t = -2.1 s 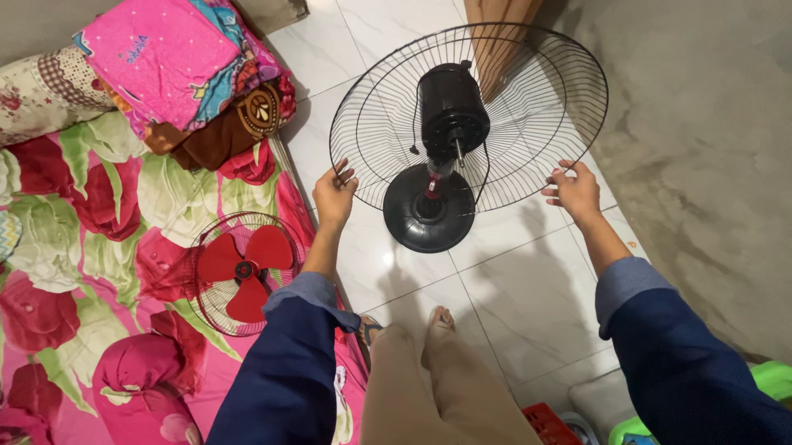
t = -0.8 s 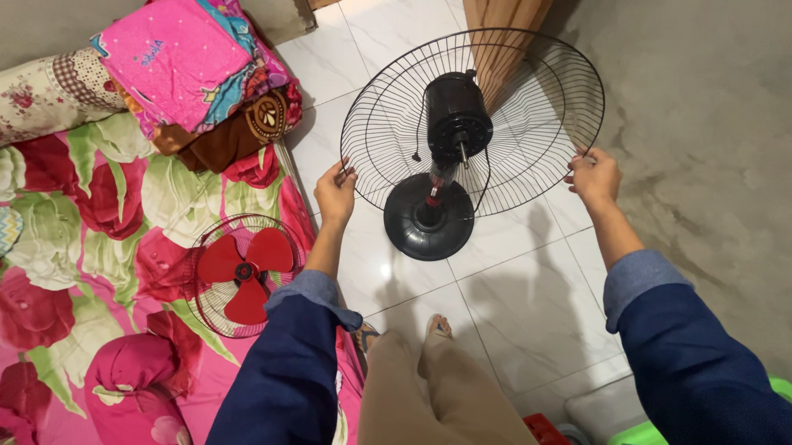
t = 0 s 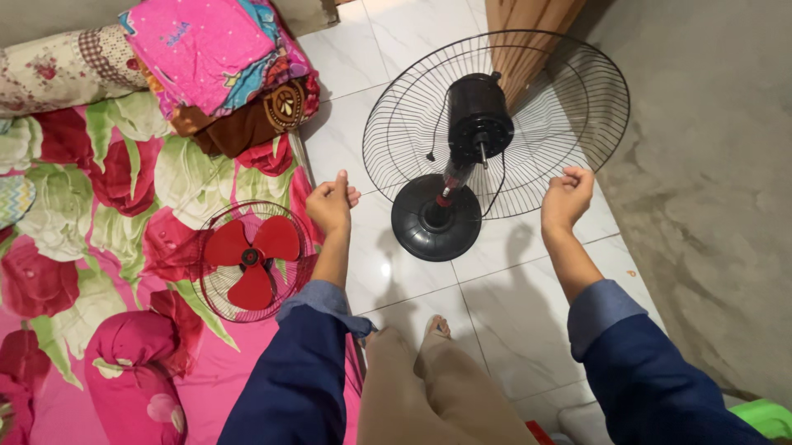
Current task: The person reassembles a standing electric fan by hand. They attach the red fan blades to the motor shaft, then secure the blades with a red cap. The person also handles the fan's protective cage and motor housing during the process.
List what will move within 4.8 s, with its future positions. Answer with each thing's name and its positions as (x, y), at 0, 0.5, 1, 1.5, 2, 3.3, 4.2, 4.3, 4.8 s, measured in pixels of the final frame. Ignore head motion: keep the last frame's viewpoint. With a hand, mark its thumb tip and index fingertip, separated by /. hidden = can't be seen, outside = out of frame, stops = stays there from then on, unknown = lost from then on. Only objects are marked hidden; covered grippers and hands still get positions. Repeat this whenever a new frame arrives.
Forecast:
black plastic ring nut: (251, 257) (251, 257) (251, 257) (251, 257) (251, 257) (251, 256) (253, 254) (250, 253) (232, 249)
left hand: (342, 173)/(347, 186) (309, 196)/(309, 188) (244, 255)/(244, 241) (162, 306)/(161, 293) (195, 307)/(196, 300) (236, 281)/(252, 272) (239, 275)/(254, 266) (244, 269)/(253, 266) (227, 262)/(227, 256)
right hand: (557, 180)/(567, 170) (530, 161)/(512, 159) (415, 172)/(398, 179) (285, 206)/(282, 208) (250, 233)/(247, 223) (255, 256)/(243, 241) (250, 262)/(237, 244) (248, 262)/(236, 242) (220, 262)/(207, 233)

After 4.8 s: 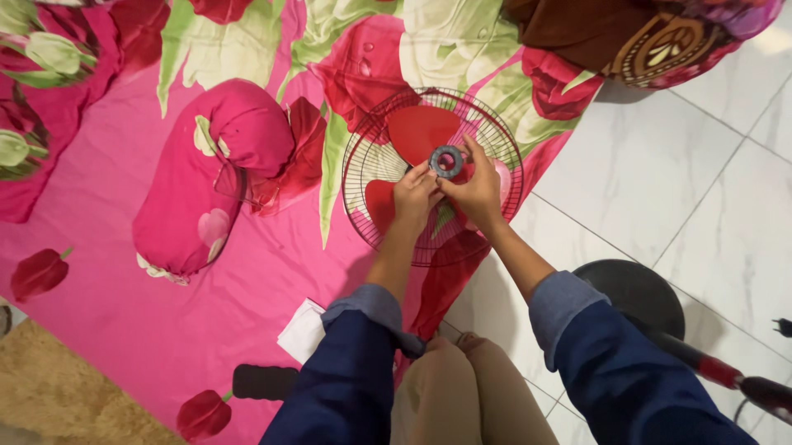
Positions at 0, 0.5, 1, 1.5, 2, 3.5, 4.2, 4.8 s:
black plastic ring nut: (447, 162) (468, 168) (508, 200) (582, 254) outside outside outside outside
black wire rear fan guard: (770, 420) (770, 420) (770, 420) (770, 420) (770, 420) (770, 420) (770, 420) (742, 380)
left hand: (432, 173)/(433, 161) (444, 173)/(447, 159) (469, 188)/(475, 169) (523, 217)/(532, 194) (691, 277)/(711, 258) outside outside outside
right hand: (439, 181)/(465, 134) (460, 194)/(499, 140) (494, 234)/(558, 171) (557, 285)/(643, 228) (725, 376)/outside outside outside outside

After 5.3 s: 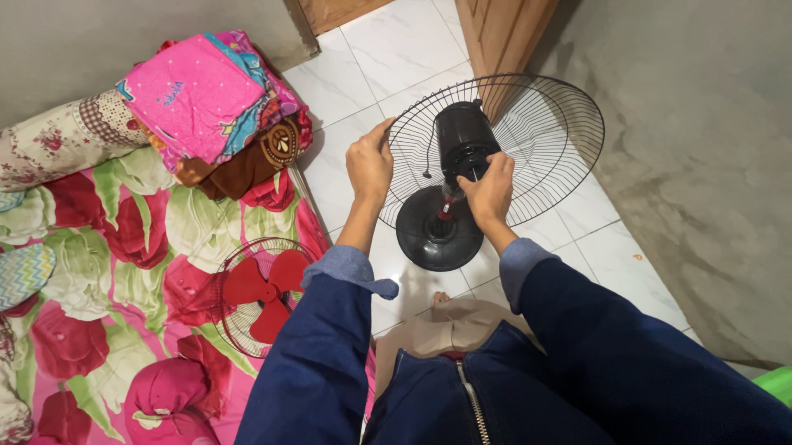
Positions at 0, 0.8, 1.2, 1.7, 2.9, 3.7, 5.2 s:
right hand: (460, 179)/(491, 160) (475, 157)/(477, 179) (484, 155)/(466, 177) (483, 153)/(461, 175) (468, 165)/(499, 158) (468, 159)/(487, 168) (456, 158)/(490, 162)

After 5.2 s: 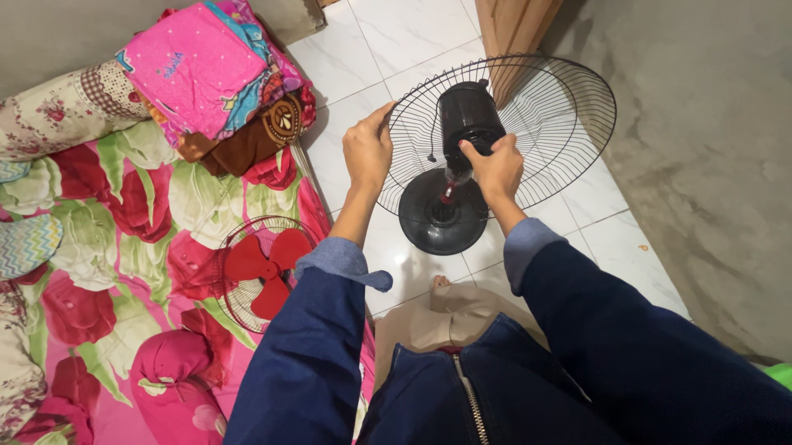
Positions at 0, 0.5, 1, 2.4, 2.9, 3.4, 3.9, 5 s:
right hand: (462, 144)/(497, 149) (479, 137)/(487, 161) (491, 133)/(484, 161) (458, 154)/(493, 144) (470, 144)/(492, 154) (457, 161)/(488, 138) (467, 145)/(491, 155) (457, 161)/(492, 138)

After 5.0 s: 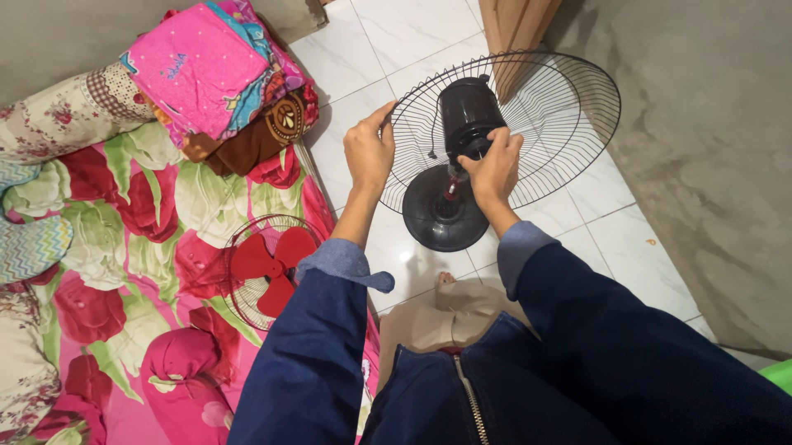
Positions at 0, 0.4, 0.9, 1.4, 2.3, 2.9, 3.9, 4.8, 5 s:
right hand: (459, 159)/(493, 135) (465, 143)/(501, 142) (483, 145)/(482, 154) (478, 143)/(478, 156) (483, 142)/(475, 150) (495, 141)/(480, 150) (500, 147)/(491, 154) (502, 150)/(495, 148) (491, 136)/(482, 149)

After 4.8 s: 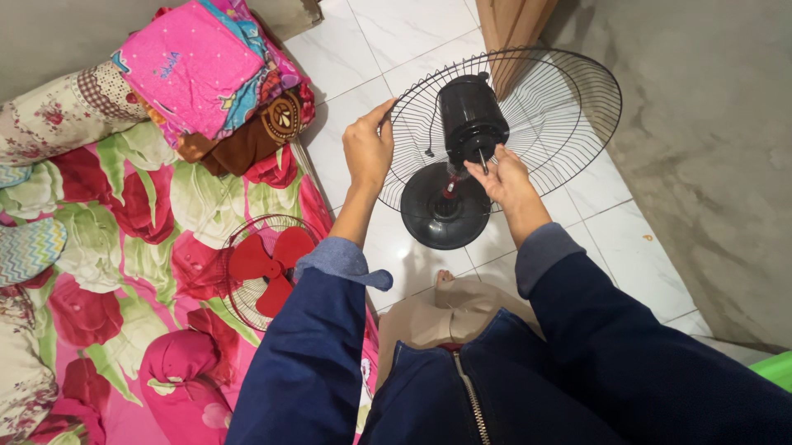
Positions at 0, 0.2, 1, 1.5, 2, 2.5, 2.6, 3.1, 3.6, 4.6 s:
right hand: (500, 147)/(493, 144) (489, 132)/(480, 146) (479, 136)/(481, 156) (487, 136)/(476, 149) (503, 141)/(470, 147) (511, 142)/(481, 168) (505, 135)/(489, 162) (479, 137)/(482, 158) (499, 143)/(464, 159) (474, 134)/(494, 145)

